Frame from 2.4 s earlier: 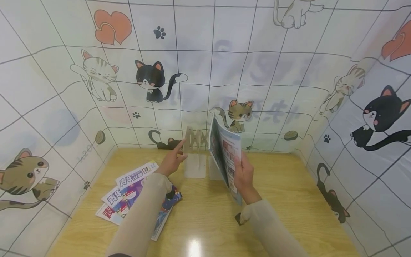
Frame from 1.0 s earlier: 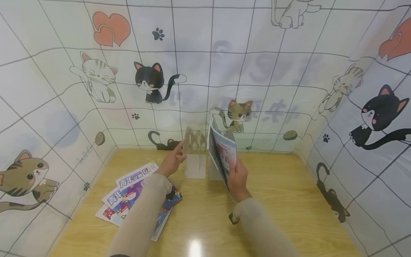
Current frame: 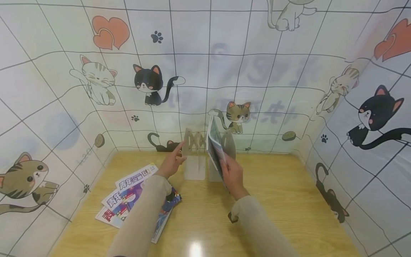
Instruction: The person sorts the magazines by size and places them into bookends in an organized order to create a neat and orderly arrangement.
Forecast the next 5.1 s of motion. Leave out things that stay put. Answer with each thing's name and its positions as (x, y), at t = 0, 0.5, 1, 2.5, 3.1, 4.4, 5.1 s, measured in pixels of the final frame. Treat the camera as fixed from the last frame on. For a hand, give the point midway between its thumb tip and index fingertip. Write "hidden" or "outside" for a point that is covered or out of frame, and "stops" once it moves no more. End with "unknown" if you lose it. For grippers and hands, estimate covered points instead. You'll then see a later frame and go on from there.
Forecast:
left hand: (187, 149) (187, 149) (187, 149) (187, 149) (187, 149) (168, 160) (148, 176)
right hand: (223, 157) (221, 159) (223, 162) (234, 147) stops

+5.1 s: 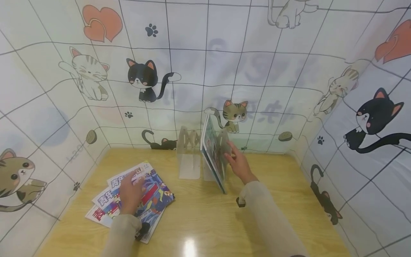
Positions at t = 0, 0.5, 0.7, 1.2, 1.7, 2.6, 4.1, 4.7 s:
purple illustrated magazine: (142, 193) (142, 193) (142, 193) (142, 193) (143, 193) (145, 194) (149, 186) (153, 184)
left hand: (141, 174) (130, 184) (130, 187) (129, 186) (122, 188) (125, 189) (129, 180) (135, 180)

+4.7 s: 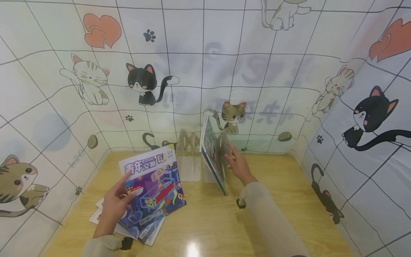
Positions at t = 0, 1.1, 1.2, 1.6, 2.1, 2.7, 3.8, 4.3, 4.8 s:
purple illustrated magazine: (153, 186) (172, 179) (173, 178) (177, 174) (181, 170) (184, 166) (188, 162) (191, 161) (191, 159)
left hand: (135, 182) (158, 175) (159, 175) (162, 174) (168, 174) (174, 172) (181, 167) (184, 165) (188, 164)

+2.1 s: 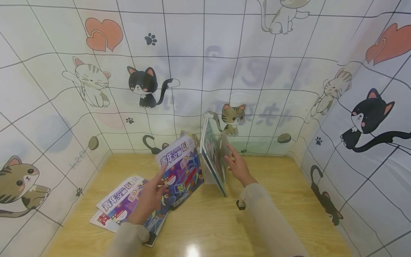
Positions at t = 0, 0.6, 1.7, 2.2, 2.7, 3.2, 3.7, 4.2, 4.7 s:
purple illustrated magazine: (181, 171) (185, 168) (189, 164) (191, 162) (192, 160) (193, 159) stops
left hand: (168, 175) (174, 173) (181, 169) (185, 167) (188, 165) stops

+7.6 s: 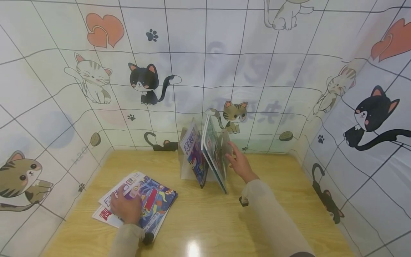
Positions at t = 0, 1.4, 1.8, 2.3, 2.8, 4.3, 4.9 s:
purple illustrated magazine: (139, 202) (140, 202) (141, 201) (142, 201) (142, 201) (147, 193) (150, 189)
left hand: (132, 191) (126, 197) (124, 196) (114, 200) (119, 199) (127, 184) (129, 184)

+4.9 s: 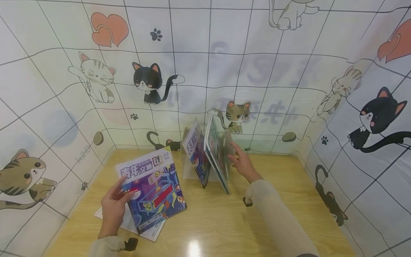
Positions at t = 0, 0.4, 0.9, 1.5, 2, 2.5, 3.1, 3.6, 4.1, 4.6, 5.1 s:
purple illustrated magazine: (153, 188) (155, 190) (164, 191) (174, 186) (174, 186) (178, 181) (182, 176) (185, 170) (188, 164) (189, 161) (192, 159)
left hand: (131, 184) (135, 184) (144, 183) (157, 179) (160, 178) (161, 178) (166, 178) (170, 174) (176, 168) (178, 165) (184, 163)

